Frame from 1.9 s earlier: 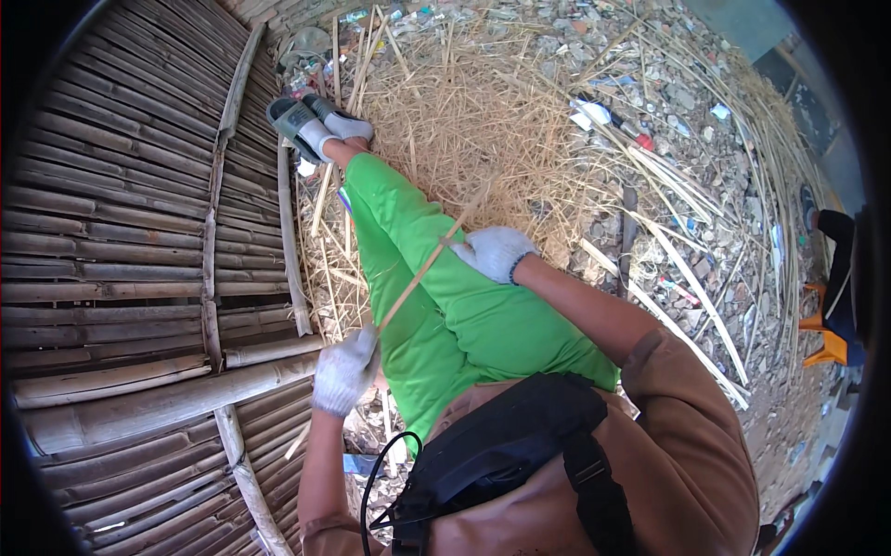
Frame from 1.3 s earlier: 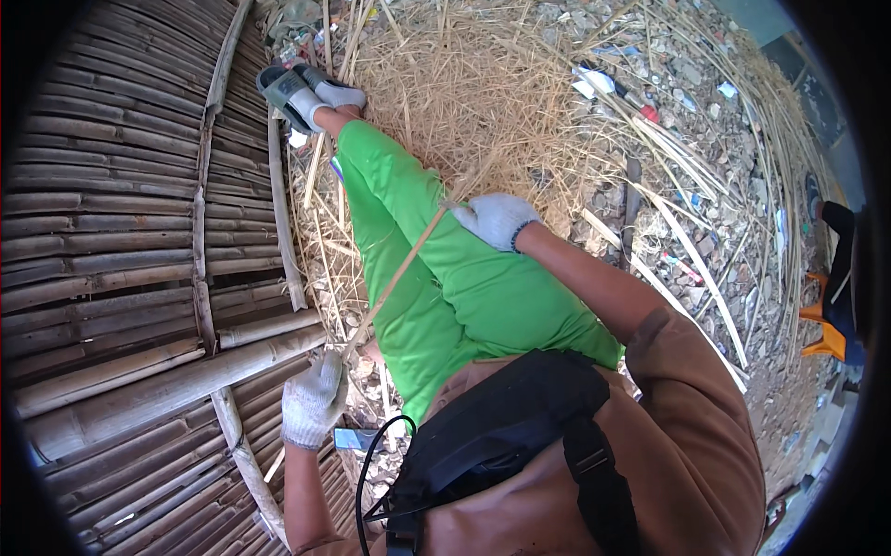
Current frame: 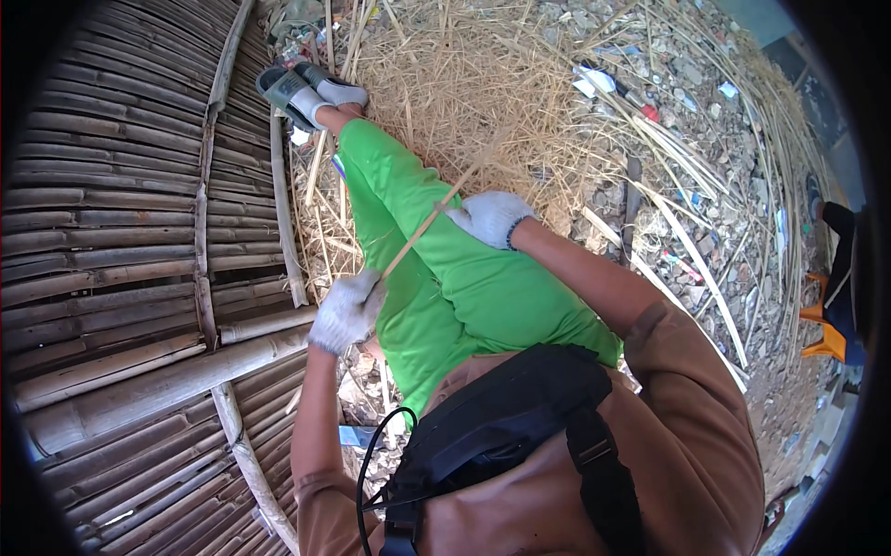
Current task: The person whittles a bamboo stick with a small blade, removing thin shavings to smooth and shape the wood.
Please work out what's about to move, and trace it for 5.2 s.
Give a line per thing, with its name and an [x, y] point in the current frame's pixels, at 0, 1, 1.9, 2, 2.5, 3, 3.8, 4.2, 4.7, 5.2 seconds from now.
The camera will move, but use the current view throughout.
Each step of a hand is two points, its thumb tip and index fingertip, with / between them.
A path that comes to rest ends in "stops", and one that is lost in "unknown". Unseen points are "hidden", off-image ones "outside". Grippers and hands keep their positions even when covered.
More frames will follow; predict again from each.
thin bamboo stick: [386, 274] [386, 270] [388, 273] [383, 286] [379, 297] [380, 295] [391, 274] [376, 314] [390, 278] [386, 315]
small red-handled knife: [450, 210] [450, 207] [452, 209] [457, 208] [457, 207] [456, 209] [453, 212] [462, 204] [448, 212] [465, 184]
left hand: [383, 288]/[376, 289] [388, 281]/[383, 279] [384, 285]/[381, 285] [373, 305]/[369, 306] [364, 323]/[358, 329] [372, 314]/[364, 326] [387, 285]/[380, 298] [356, 355]/[353, 364] [388, 292]/[381, 302] [376, 345]/[373, 352]
right hand: [445, 211]/[477, 224] [451, 211]/[478, 223] [449, 213]/[476, 224] [451, 213]/[477, 224] [449, 211]/[478, 225] [451, 214]/[479, 226] [448, 213]/[478, 230] [455, 208]/[483, 222] [446, 213]/[477, 230] [465, 188]/[485, 195]

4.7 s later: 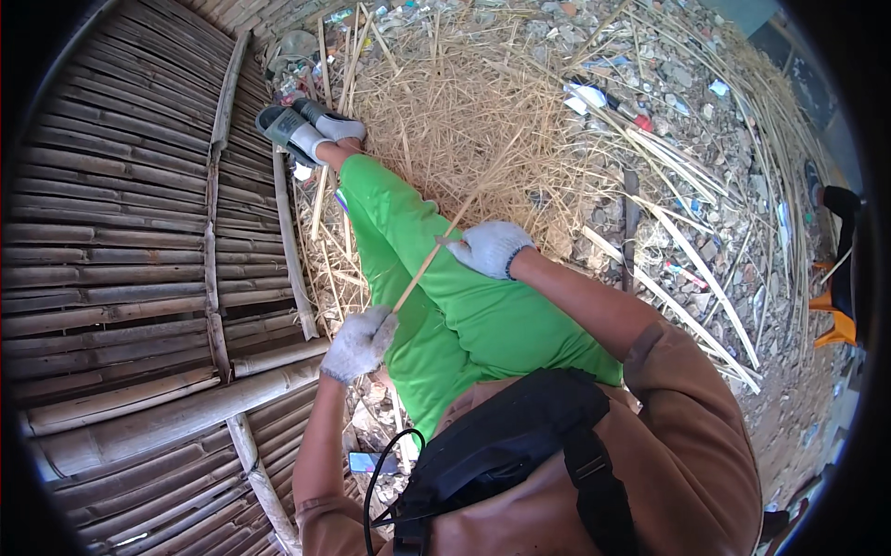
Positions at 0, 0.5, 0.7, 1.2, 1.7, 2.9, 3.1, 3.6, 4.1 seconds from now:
thin bamboo stick: [397, 309] [393, 345] [410, 323] [506, 218] [502, 218] [493, 245] [493, 285] [508, 279] [500, 270]
small red-handled knife: [450, 242] [465, 213] [484, 198] [559, 139] [538, 157] [529, 200] [546, 249] [597, 260] [644, 253]
left hand: [394, 322]/[388, 332] [384, 374]/[382, 381] [393, 362]/[400, 366] [452, 326]/[476, 338] [501, 305]/[500, 286] [491, 278]/[488, 263] [495, 303]/[491, 292] [515, 288]/[504, 273] [514, 278]/[501, 263]
right hand: [447, 243]/[479, 258] [465, 218]/[485, 223] [484, 186]/[499, 208] [525, 136]/[517, 155] [493, 174]/[500, 184] [506, 206]/[517, 214] [517, 261]/[527, 264] [568, 263]/[564, 267] [613, 257]/[613, 256]

